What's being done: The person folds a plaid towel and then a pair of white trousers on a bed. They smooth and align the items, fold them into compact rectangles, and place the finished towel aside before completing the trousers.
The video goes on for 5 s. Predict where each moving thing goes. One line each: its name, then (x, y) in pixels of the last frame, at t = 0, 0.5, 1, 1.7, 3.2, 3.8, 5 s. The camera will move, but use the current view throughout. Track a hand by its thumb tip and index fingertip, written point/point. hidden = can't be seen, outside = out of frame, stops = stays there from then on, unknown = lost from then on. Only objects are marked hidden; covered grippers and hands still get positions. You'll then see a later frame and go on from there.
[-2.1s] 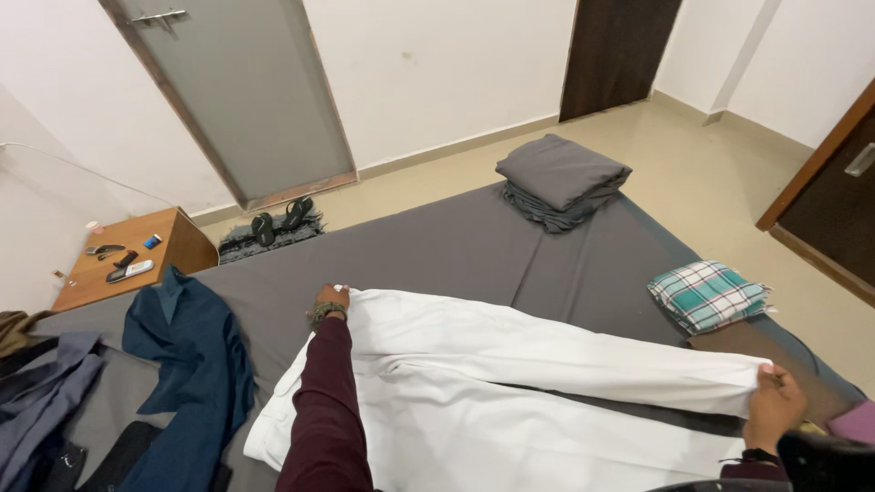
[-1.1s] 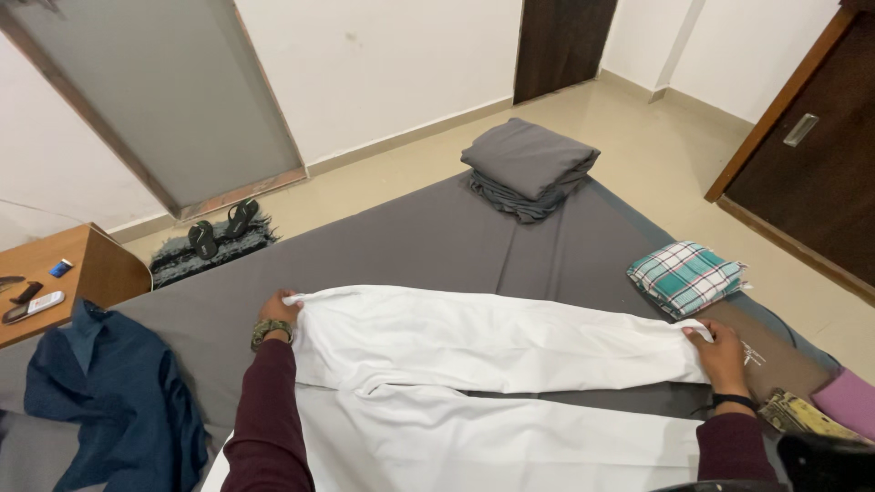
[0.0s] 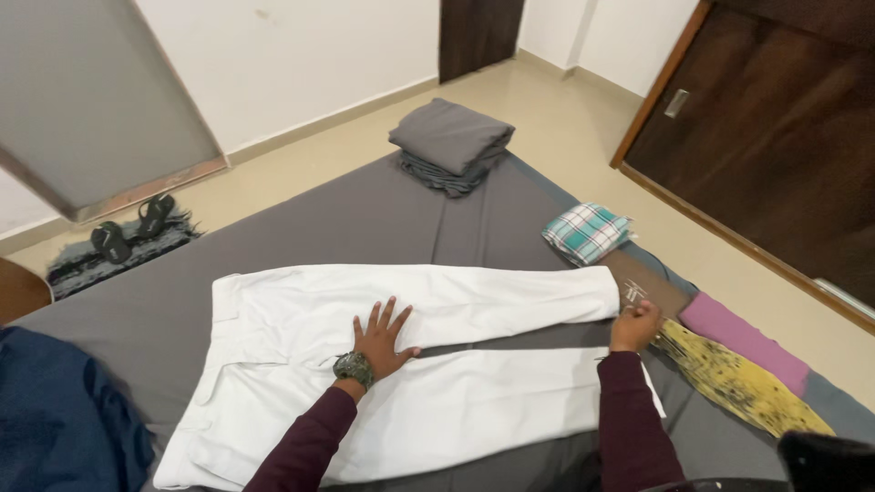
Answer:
white trousers: (380, 366) (382, 379) (398, 370) (396, 367) (382, 372) (348, 401) (353, 399)
left hand: (412, 350)/(403, 309) (399, 357)/(411, 335) (446, 323)/(435, 300) (425, 320)/(409, 306) (175, 457)/(164, 474) outside outside
right hand: (628, 301)/(640, 297) (634, 320)/(624, 318) (493, 341)/(493, 315) (531, 322)/(543, 296) (629, 387)/(649, 394) (608, 402)/(616, 405) (588, 413)/(610, 412)

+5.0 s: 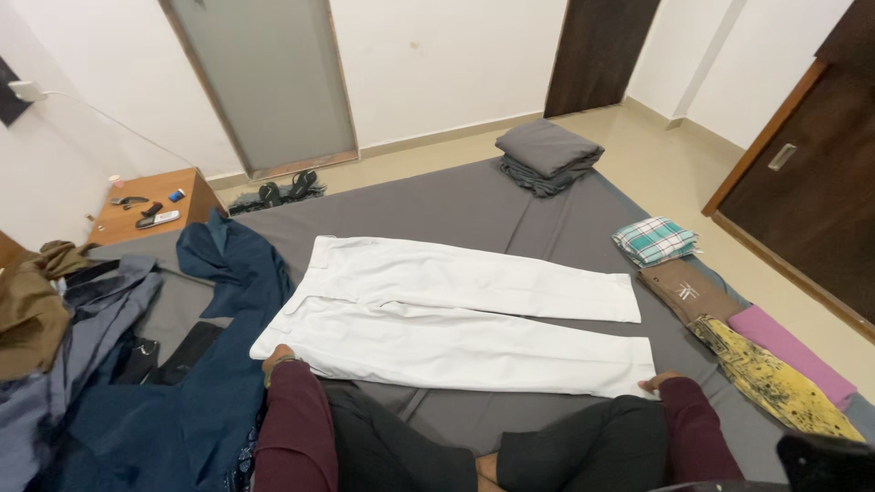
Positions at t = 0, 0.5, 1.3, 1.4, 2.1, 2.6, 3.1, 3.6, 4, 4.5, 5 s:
white trousers: (437, 314) (439, 316) (469, 279) (469, 272) (463, 278) (465, 278) (473, 296) (474, 300) (478, 311) (464, 316) (468, 314)
left hand: (283, 347)/(289, 356) (275, 322)/(277, 334) (320, 209)/(323, 204) (339, 208)/(335, 203) (328, 277)/(328, 293) (323, 274)/(327, 279) (315, 290)/(294, 304) (307, 298)/(301, 307) (414, 291)/(404, 272) (351, 296)/(334, 283) (467, 315)/(459, 294)
right hand: (630, 381)/(651, 388) (650, 384)/(660, 399) (668, 283)/(669, 279) (665, 276)/(667, 272) (597, 307)/(598, 330) (631, 293)/(632, 296) (630, 311)/(633, 319) (628, 307)/(640, 316) (617, 288)/(648, 277) (517, 315)/(521, 291) (495, 334)/(495, 310)

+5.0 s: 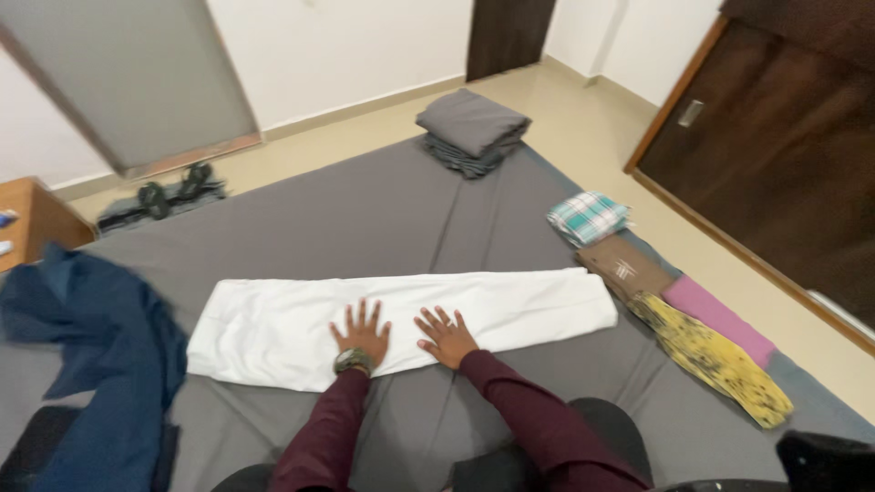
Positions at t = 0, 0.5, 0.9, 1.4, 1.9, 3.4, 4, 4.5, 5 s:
white trousers: (390, 321) (365, 322) (354, 322) (343, 324) (354, 328) (372, 328) (365, 331) (388, 322) (380, 316)
left hand: (389, 323)/(377, 300) (367, 313)/(356, 294) (323, 298)/(318, 286) (272, 275)/(267, 264) (448, 313)/(438, 289) (439, 385)/(431, 356) (441, 382)/(435, 354) (259, 293)/(250, 288) (189, 293)/(182, 298)
right hand: (421, 339)/(419, 312) (572, 273)/(582, 253) (568, 279)/(567, 265) (558, 263)/(560, 249) (482, 299)/(486, 277) (582, 306)/(580, 309) (567, 297)/(568, 296) (577, 291)/(572, 292) (572, 296)/(569, 304)

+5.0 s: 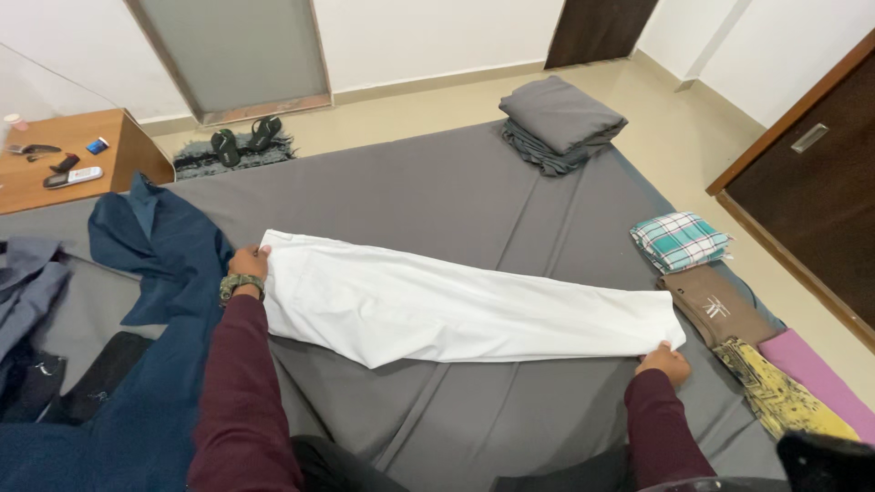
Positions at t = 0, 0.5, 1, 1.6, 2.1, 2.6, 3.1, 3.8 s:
white trousers: (451, 310) (447, 308) (443, 313) (422, 317) (413, 312) (406, 311) (399, 315) (389, 311)
left hand: (274, 246)/(266, 248) (433, 309)/(438, 274) (477, 366)/(473, 330) (517, 390)/(517, 349) (564, 321)/(567, 300) (564, 324)/(562, 297) (552, 276)/(548, 288) (508, 282)/(497, 258)
right hand: (667, 338)/(661, 346) (657, 335)/(691, 354) (649, 311)/(660, 308) (557, 351)/(563, 319) (536, 366)/(546, 327) (602, 329)/(620, 326) (533, 333)/(539, 309) (497, 356)/(509, 322)

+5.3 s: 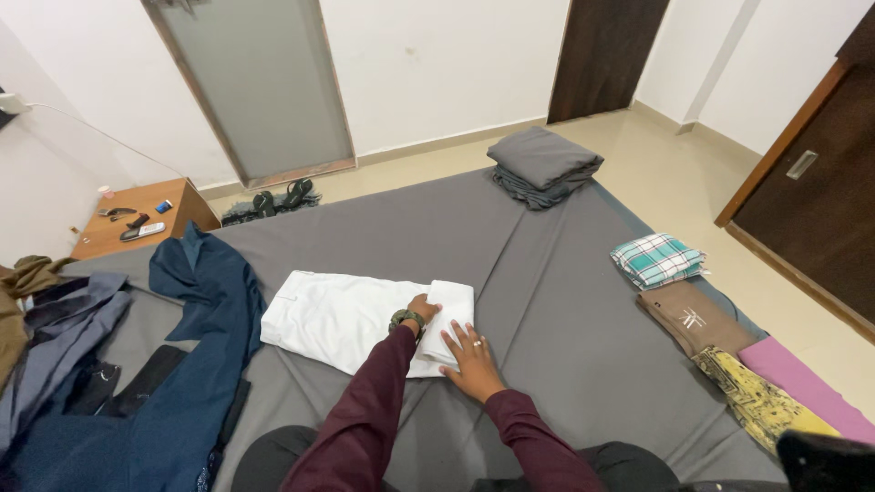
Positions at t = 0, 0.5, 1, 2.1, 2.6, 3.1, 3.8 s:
white trousers: (366, 323) (367, 319) (364, 322) (390, 358) (452, 359) (473, 236) (467, 318)
left hand: (445, 302)/(433, 290) (462, 315)/(462, 294) (449, 317)/(439, 292) (449, 397)/(450, 388) (369, 296)/(386, 281) (418, 135)/(419, 153) (444, 378)/(426, 379)
right hand: (442, 368)/(443, 332) (434, 371)/(435, 345) (454, 342)/(467, 331) (483, 363)/(476, 351) (533, 275)/(530, 270) (530, 131)/(530, 131) (513, 398)/(504, 392)

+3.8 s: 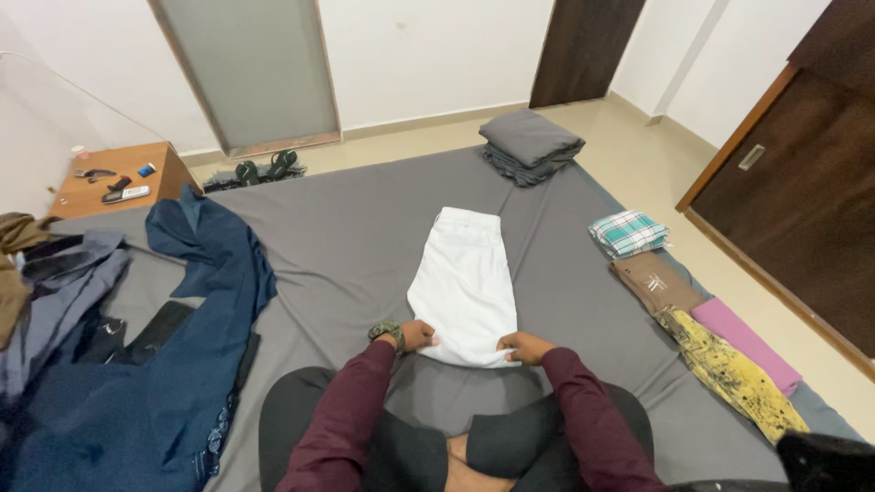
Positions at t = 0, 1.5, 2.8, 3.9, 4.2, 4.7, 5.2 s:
left hand: (443, 346)/(426, 348) (438, 331)/(442, 304) (451, 334)/(449, 310) unknown
right hand: (506, 363)/(498, 358) (455, 352)/(457, 324) (510, 318)/(532, 310) (561, 282)/(580, 272) (542, 303)/(566, 284) (492, 315)/(511, 296) (486, 329)/(498, 302)

